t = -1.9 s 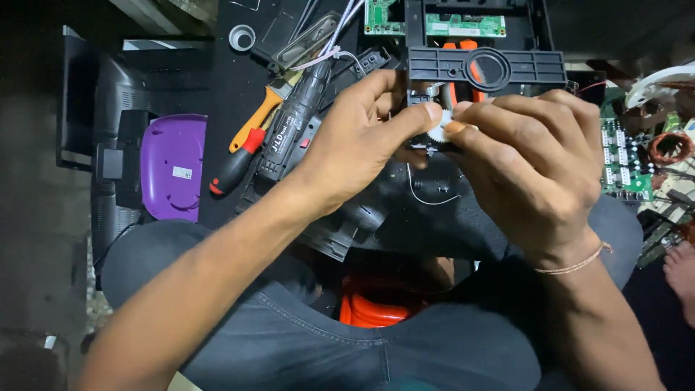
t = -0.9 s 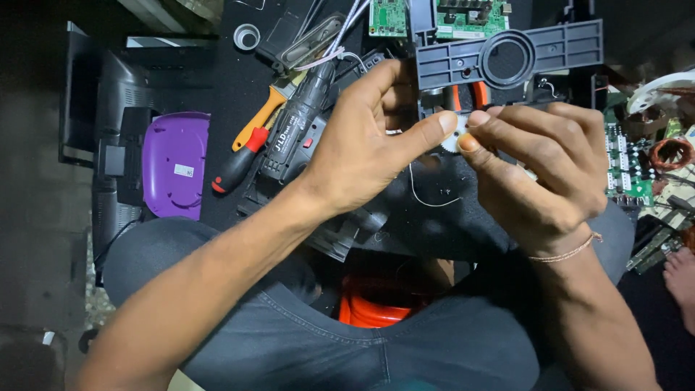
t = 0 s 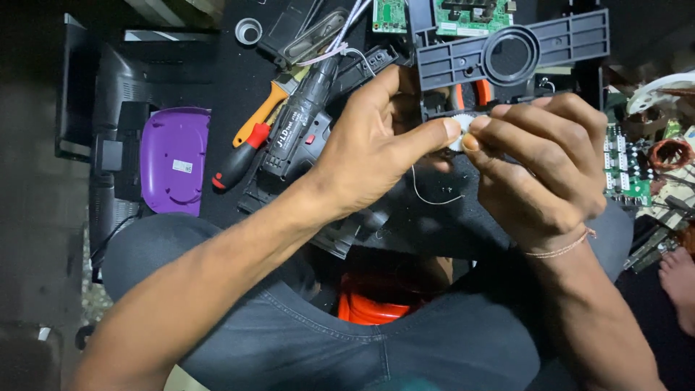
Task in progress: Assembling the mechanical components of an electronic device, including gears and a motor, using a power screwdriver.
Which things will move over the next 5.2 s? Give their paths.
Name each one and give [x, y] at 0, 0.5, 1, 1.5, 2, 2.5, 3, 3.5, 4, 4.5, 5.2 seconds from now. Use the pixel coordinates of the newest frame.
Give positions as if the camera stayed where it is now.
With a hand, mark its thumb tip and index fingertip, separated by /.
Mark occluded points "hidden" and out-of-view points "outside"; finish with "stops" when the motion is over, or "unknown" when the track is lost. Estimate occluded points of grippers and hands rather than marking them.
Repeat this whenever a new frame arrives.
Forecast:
black plastic drive chassis: [509, 55] [494, 53] [511, 59] [503, 65] [497, 73] [495, 82] [493, 74] [490, 74] [499, 75] [504, 71] [490, 82]
white plastic gear: [460, 131] [443, 118] [440, 121] [436, 119] [428, 119] [425, 120] [421, 113] [416, 112] [422, 109] [431, 112] [424, 121]
yellow plastic pulley gear: hidden [467, 122] [464, 129] [459, 128] [451, 128] [445, 129] [441, 123] [432, 128] [439, 127] [449, 125] [435, 136]
left hand: [458, 128]/[452, 90] [435, 103]/[443, 81] [435, 100]/[450, 73] [435, 91]/[444, 93] [432, 94]/[441, 108] [431, 96]/[444, 116] [431, 86]/[436, 113] [437, 126]/[398, 76] [438, 121]/[417, 63] [431, 103]/[445, 81] [442, 114]/[446, 96]
right hand: [464, 137]/[465, 148] [461, 146]/[488, 139] [614, 116]/[652, 47] [620, 79]/[551, 50] [622, 80]/[545, 44] [627, 87]/[544, 79] [613, 91]/[538, 83] [565, 112]/[537, 100] [562, 118]/[530, 130] [578, 105]/[540, 120] [557, 111]/[537, 110]

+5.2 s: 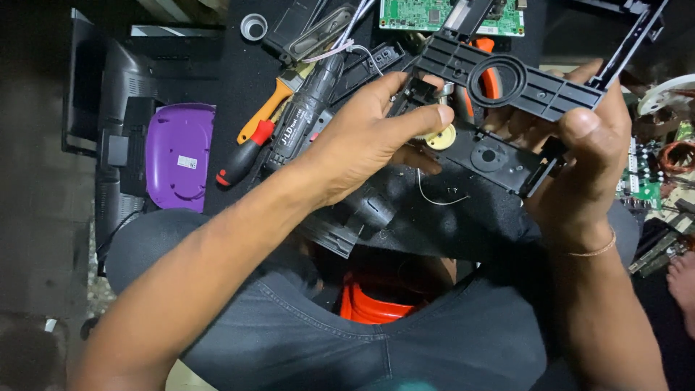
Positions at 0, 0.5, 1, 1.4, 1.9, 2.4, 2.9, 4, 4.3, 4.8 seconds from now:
black plastic drive chassis: [498, 80] [514, 70] [502, 83] [494, 89] [505, 89] [508, 91] [529, 94] [481, 117] [478, 114] [491, 117]
white plastic gear: [430, 121] [442, 110] [431, 126] [428, 134] [438, 139] [441, 140] [462, 152] [430, 170] [431, 168] [443, 174]
yellow plastic pulley gear: [441, 136] [455, 123] [449, 137] [448, 143] [457, 146] [459, 146] [484, 156] [449, 174] [447, 172] [459, 175]
left hand: [449, 113]/[453, 95] [446, 99]/[399, 53] [437, 140]/[430, 117] [432, 150]/[421, 117] [437, 147]/[443, 124] [437, 142]/[444, 128] [462, 163]/[468, 132] [423, 189]/[422, 156] [398, 157]/[406, 162] [437, 186]/[421, 162]
right hand: [569, 112]/[547, 110] [596, 102]/[555, 67] [576, 108]/[549, 97] [574, 109]/[545, 88] [587, 103]/[554, 81] [591, 106]/[564, 91] [623, 109]/[591, 111] [562, 123]/[538, 137] [562, 122]/[540, 133] [580, 114]/[550, 136]

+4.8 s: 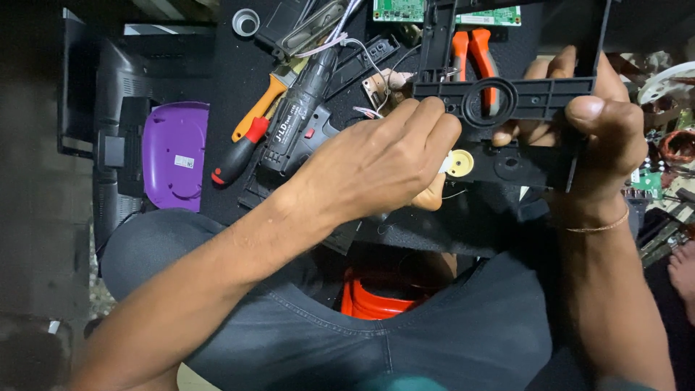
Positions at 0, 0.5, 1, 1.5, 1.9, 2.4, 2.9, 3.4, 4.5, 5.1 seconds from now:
black plastic drive chassis: [491, 102] [490, 102] [510, 89] [503, 95] [520, 81] [492, 89] [478, 102] [483, 119] [482, 129] [483, 130]
white plastic gear: [443, 163] [446, 161] [449, 159] [452, 157] [459, 136] [430, 148] [419, 154] [425, 171] hidden hidden
yellow plastic pulley gear: [459, 163] [459, 164] [474, 151] [471, 157] [480, 142] [452, 153] [435, 159] hidden hidden hidden
left hand: [437, 176]/[420, 151] [424, 131]/[432, 142] [439, 127]/[458, 131] [442, 152]/[446, 143] [457, 152]/[470, 115] [430, 65]/[474, 81] [429, 85]/[418, 123] [443, 115]/[424, 140] [453, 122]/[420, 143] [450, 123]/[441, 141]
right hand: [582, 96]/[551, 121] [578, 96]/[545, 123] [598, 88]/[561, 110] [596, 89]/[563, 115] [616, 85]/[577, 70] [573, 98]/[529, 89] [406, 217]/[443, 135] [418, 182]/[432, 158] [431, 177]/[430, 162] [432, 187]/[429, 175]

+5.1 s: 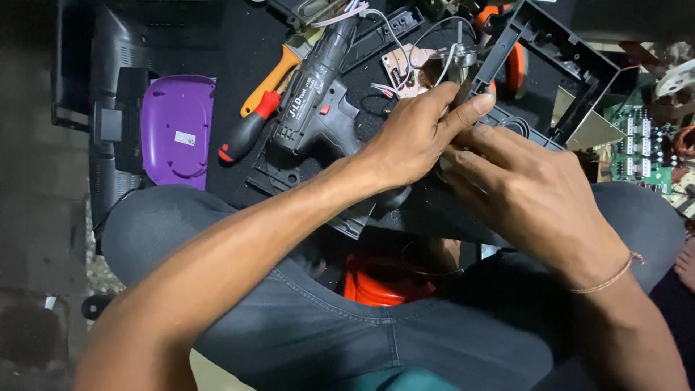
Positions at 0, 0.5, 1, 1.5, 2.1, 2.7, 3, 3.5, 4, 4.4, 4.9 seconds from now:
black plastic drive chassis: [517, 114] [513, 109] [511, 105] [513, 105] [504, 99] [501, 101] [503, 101] [504, 102] [501, 102] [502, 104] [505, 109]
white plastic gear: hidden [451, 152] [449, 149] [447, 146] [443, 145] [439, 144] [439, 141] [443, 141] stops
left hand: [484, 103]/[467, 124] [479, 96]/[449, 122] [478, 92]/[451, 116] [477, 90]/[453, 116] [468, 80]/[451, 114] [468, 80]/[460, 115] [471, 81]/[451, 117] [473, 81]/[451, 117] [469, 76]/[453, 114] [470, 81]/[458, 114] [477, 86]/[447, 120]
right hand: [453, 173]/[451, 161] [440, 164]/[463, 138] [447, 163]/[444, 139] [441, 161]/[451, 136] [461, 157]/[456, 139] [446, 163]/[446, 148] [447, 165]/[449, 150] [444, 154]/[450, 134] [456, 170]/[459, 132] [466, 164]/[458, 142] [470, 158]/[462, 144]

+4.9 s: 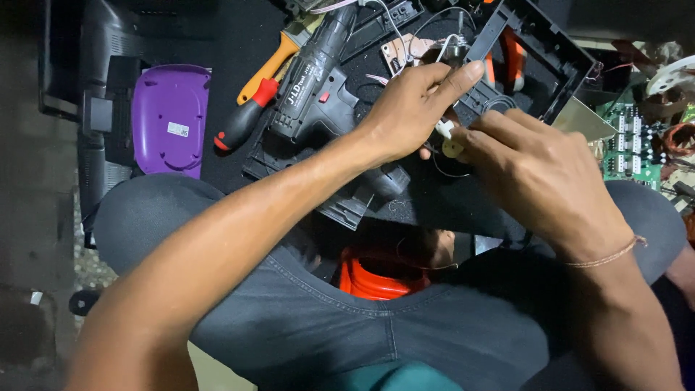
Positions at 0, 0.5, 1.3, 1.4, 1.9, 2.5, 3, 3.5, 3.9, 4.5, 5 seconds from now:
yellow plastic pulley gear: [453, 148] [466, 167] [466, 167] [466, 167] [466, 167] [466, 167] [466, 167] [475, 159] [463, 147] [458, 150] [457, 147]
left hand: [479, 71]/[447, 108] [478, 70]/[450, 107] [478, 72]/[446, 109] [480, 71]/[450, 109] [477, 72]/[456, 109] [477, 69]/[452, 107] [475, 72]/[445, 106] [471, 68]/[459, 101] [473, 62]/[436, 101] [473, 66]/[449, 107] [474, 69]/[460, 105]
right hand: [469, 148]/[461, 133] [479, 136]/[470, 131] [452, 139]/[451, 123] [452, 135]/[453, 126] [454, 133]/[456, 130] [447, 137]/[453, 126] [446, 129]/[452, 133] [475, 166]/[480, 142] [470, 150]/[475, 139] [465, 151]/[469, 144] [468, 142]/[474, 146]

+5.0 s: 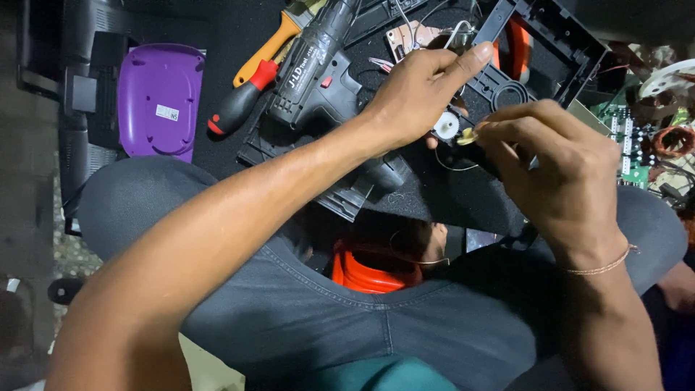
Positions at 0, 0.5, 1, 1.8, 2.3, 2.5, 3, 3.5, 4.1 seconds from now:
black plastic drive chassis: [514, 87] [513, 88] [513, 88] [512, 90] [515, 86] [514, 86] [530, 102] [556, 87] [561, 91]
white plastic gear: [446, 125] [446, 126] [446, 125] [445, 125] [447, 124] [446, 123] [450, 130] [479, 91] [485, 76]
yellow plastic pulley gear: [467, 137] [461, 131] [462, 131] [455, 135] [461, 134] [461, 134] [464, 142] [489, 108] [497, 95]
left hand: [489, 56]/[469, 95] [487, 54]/[458, 96] [487, 55]/[463, 96] [486, 57]/[466, 95] [486, 52]/[465, 96] [482, 53]/[448, 94] [505, 64]/[524, 73] [497, 19]/[500, 59] [494, 96]/[499, 80]
right hand: [475, 133]/[481, 138] [474, 140]/[475, 137] [469, 148]/[477, 139] [464, 137]/[465, 130] [466, 137]/[472, 121] [506, 113]/[518, 112] [511, 116]/[585, 47] [500, 113]/[548, 95] [502, 99]/[552, 99]

